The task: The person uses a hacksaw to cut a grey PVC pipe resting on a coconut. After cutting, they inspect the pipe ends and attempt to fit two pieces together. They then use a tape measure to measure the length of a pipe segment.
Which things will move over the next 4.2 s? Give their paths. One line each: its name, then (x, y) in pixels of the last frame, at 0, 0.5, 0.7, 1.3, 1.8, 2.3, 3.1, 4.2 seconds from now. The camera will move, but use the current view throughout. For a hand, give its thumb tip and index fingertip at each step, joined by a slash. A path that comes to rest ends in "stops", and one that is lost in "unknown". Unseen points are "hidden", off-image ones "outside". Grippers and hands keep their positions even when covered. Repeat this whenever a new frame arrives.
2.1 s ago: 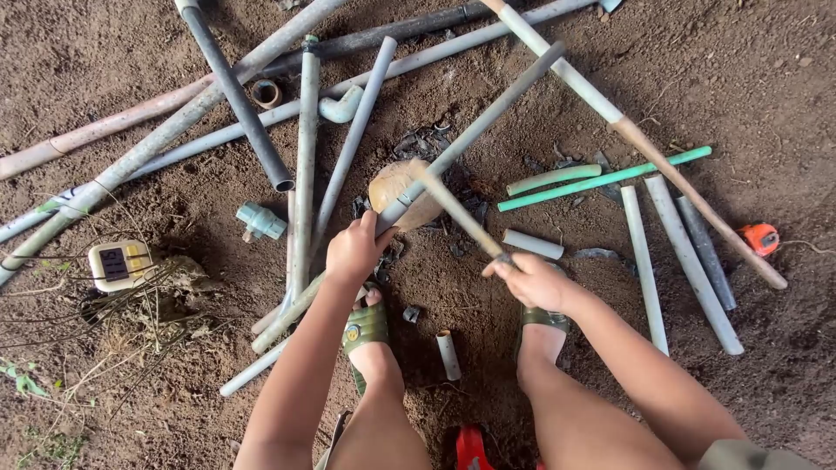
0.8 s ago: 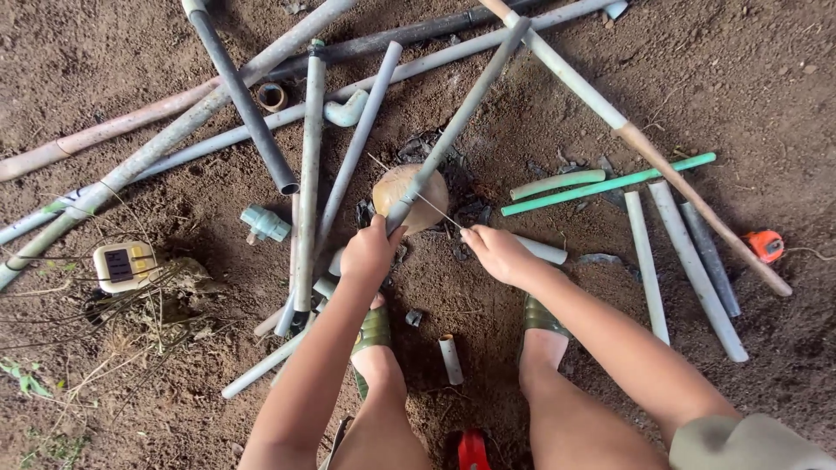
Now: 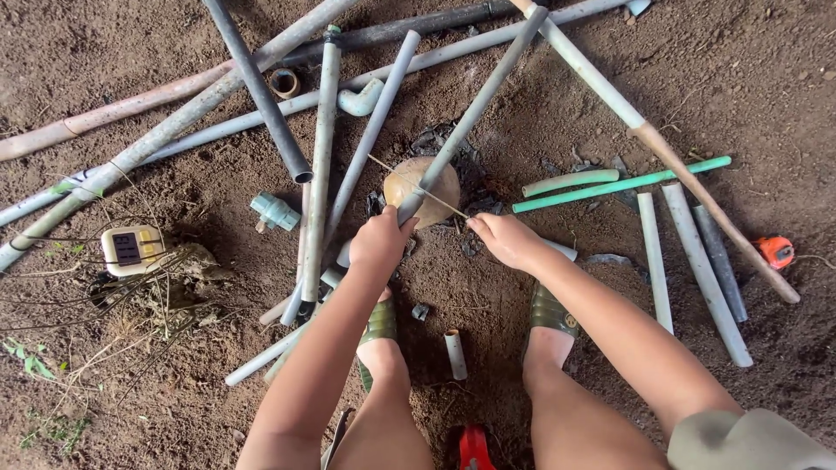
hacksaw blade with black handle: (428, 195) (466, 214) (443, 200) (437, 196) (433, 196) (434, 194) (462, 213) (454, 213)
stained grey PVC pipe: (410, 204) (409, 203) (411, 202) (417, 196) (414, 198) (415, 200) (414, 199) (426, 209)
left hand: (413, 219)/(391, 226) (413, 220)/(392, 226) (414, 221)/(392, 227) (417, 222)/(394, 225) (416, 223)/(394, 228) (416, 223)/(395, 228) (417, 224)/(394, 229) (428, 231)/(402, 234)
right hand: (471, 223)/(473, 229) (504, 238)/(507, 240) (485, 225)/(490, 226) (479, 226)/(482, 228) (476, 224)/(481, 225) (474, 222)/(480, 223) (494, 233)/(497, 234) (492, 243)/(493, 240)

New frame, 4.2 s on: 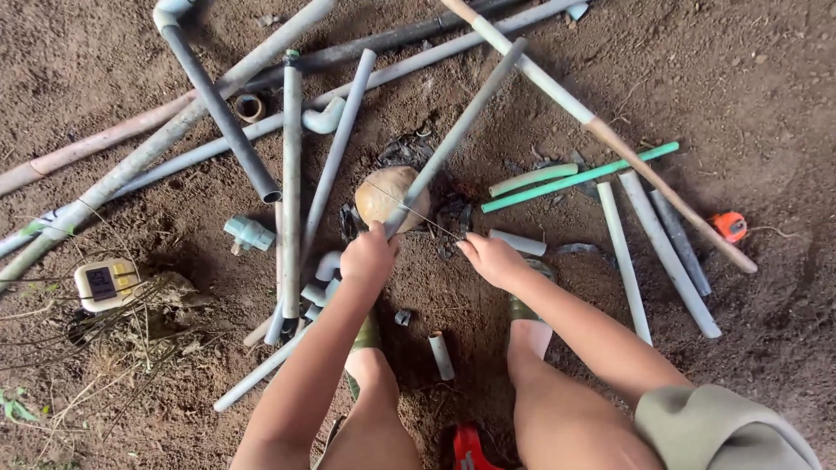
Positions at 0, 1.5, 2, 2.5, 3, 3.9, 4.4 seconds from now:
hacksaw blade with black handle: (423, 218) (426, 219) (428, 221) (425, 217) (441, 222) (432, 221) (399, 202)
stained grey PVC pipe: (397, 217) (385, 210) (383, 213) (383, 211) (390, 215) (382, 209) (379, 211)
left hand: (401, 238)/(376, 244) (386, 229)/(365, 234) (388, 232)/(366, 236) (385, 232)/(365, 235) (392, 233)/(369, 228) (386, 229)/(363, 233) (384, 230)/(362, 232)
right hand: (462, 244)/(464, 241) (452, 236)/(457, 241) (456, 243)/(460, 250) (455, 237)/(458, 242) (474, 245)/(477, 248) (465, 246)/(471, 245) (434, 229)/(444, 239)

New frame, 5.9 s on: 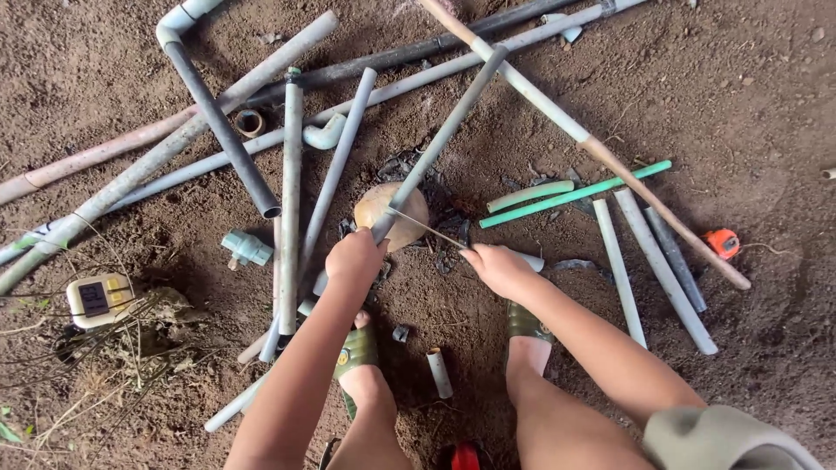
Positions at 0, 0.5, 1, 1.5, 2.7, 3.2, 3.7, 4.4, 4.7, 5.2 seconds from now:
hacksaw blade with black handle: (434, 231) (437, 237) (428, 233) (414, 222) (419, 204) (407, 221) (434, 236) (405, 215) (405, 215) (449, 250)
left hand: (388, 243)/(363, 249) (390, 243)/(368, 249) (398, 247)/(374, 253) (391, 239)/(369, 247) (371, 250)/(344, 256) (374, 245)/(347, 259) (382, 251)/(350, 267) stops
right hand: (464, 255)/(473, 256) (471, 262)/(482, 265) (451, 253)/(461, 252) (450, 255)/(458, 260) (451, 256)/(451, 270) (445, 252)/(450, 255) (461, 258)/(467, 259) (439, 248)/(444, 252) (443, 251)/(445, 255) (484, 287)/(493, 289)

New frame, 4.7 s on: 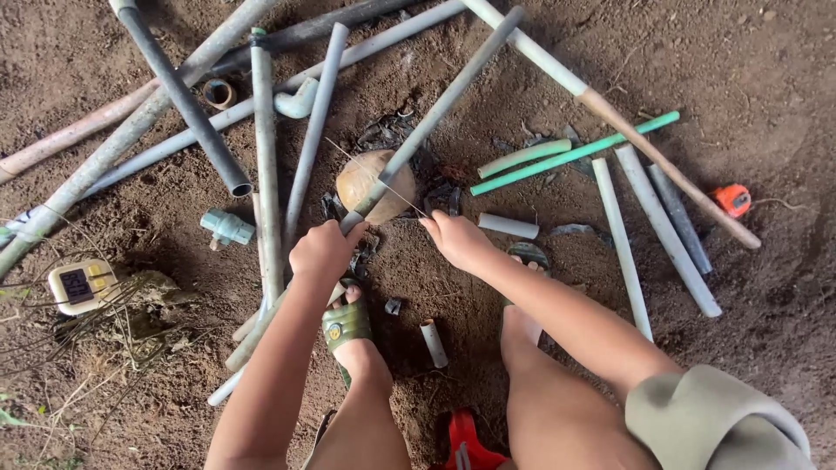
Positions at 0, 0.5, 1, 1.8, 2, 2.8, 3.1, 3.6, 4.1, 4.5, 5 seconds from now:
hacksaw blade with black handle: (385, 185) (434, 221) (416, 209) (429, 217) (407, 202) (414, 205) (424, 210) (399, 199) (384, 192) (400, 213) (406, 210)
right hand: (427, 222)/(431, 226) (469, 258)/(482, 260) (445, 237)/(455, 238) (467, 252)/(479, 254) (431, 227)/(443, 233) (443, 229)/(453, 230) (461, 238)/(476, 244) (439, 233)/(451, 230) (424, 227)/(435, 224) (426, 243)/(433, 243) (434, 235)/(436, 231)

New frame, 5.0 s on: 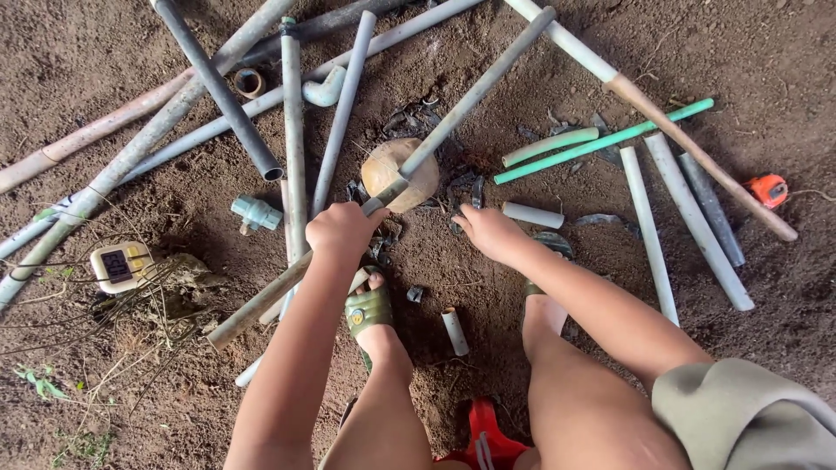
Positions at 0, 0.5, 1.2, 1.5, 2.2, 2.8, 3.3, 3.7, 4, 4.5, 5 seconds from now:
hacksaw blade with black handle: (434, 197) (451, 147) (459, 190) (469, 182) (449, 265) (429, 272) (422, 272) (433, 269) (440, 270) (487, 232) (477, 245)
stained grey PVC pipe: (393, 188) (311, 266) (356, 240) (366, 242) (362, 253) (348, 260) (344, 263) (347, 261) (349, 262) (338, 257) (335, 258)
left hand: (381, 208)/(353, 234) (380, 216)/(350, 239) (397, 227)/(377, 220) (403, 233)/(388, 226) (429, 240)/(408, 231) (401, 254)/(383, 247) (400, 253)/(381, 253) (399, 253)/(384, 256) (405, 255)/(388, 257) (392, 256)/(373, 248) (381, 248)/(366, 241)
right hand: (461, 222)/(463, 218) (499, 175)/(509, 180) (499, 227)/(496, 221) (522, 231)/(507, 226) (519, 271)/(510, 246) (500, 274)/(491, 249) (493, 279)/(483, 254) (502, 275)/(490, 251) (505, 270)/(493, 248) (549, 242)/(537, 225) (537, 250)/(525, 232)

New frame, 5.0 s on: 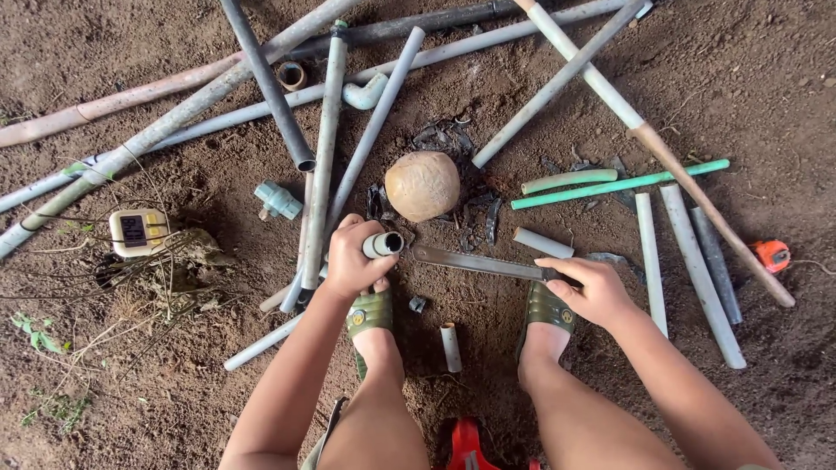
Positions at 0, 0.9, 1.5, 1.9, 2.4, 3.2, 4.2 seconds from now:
hacksaw blade with black handle: (490, 265) (506, 244) (537, 218) (582, 210) (571, 224) (591, 233) (614, 237)
stained grey PVC pipe: (351, 256) (371, 220) (379, 209) (383, 158) (407, 154) (407, 154) (410, 148)
short grey PVC pipe stub: hidden hidden hidden (394, 110) (434, 47) (391, 226) (391, 221)
left hand: (398, 253)/(384, 244) (375, 233)/(362, 218) (414, 197)/(398, 181) (420, 117)/(401, 104) (472, 58)/(452, 38) (396, 210)/(371, 207) (370, 206)/(351, 199)
right hand: (548, 278)/(539, 259) (562, 272)/(556, 258) (587, 260)/(586, 249) (614, 259)/(610, 257) (609, 267)/(606, 262) (618, 272)/(627, 277) (637, 280)/(652, 275)

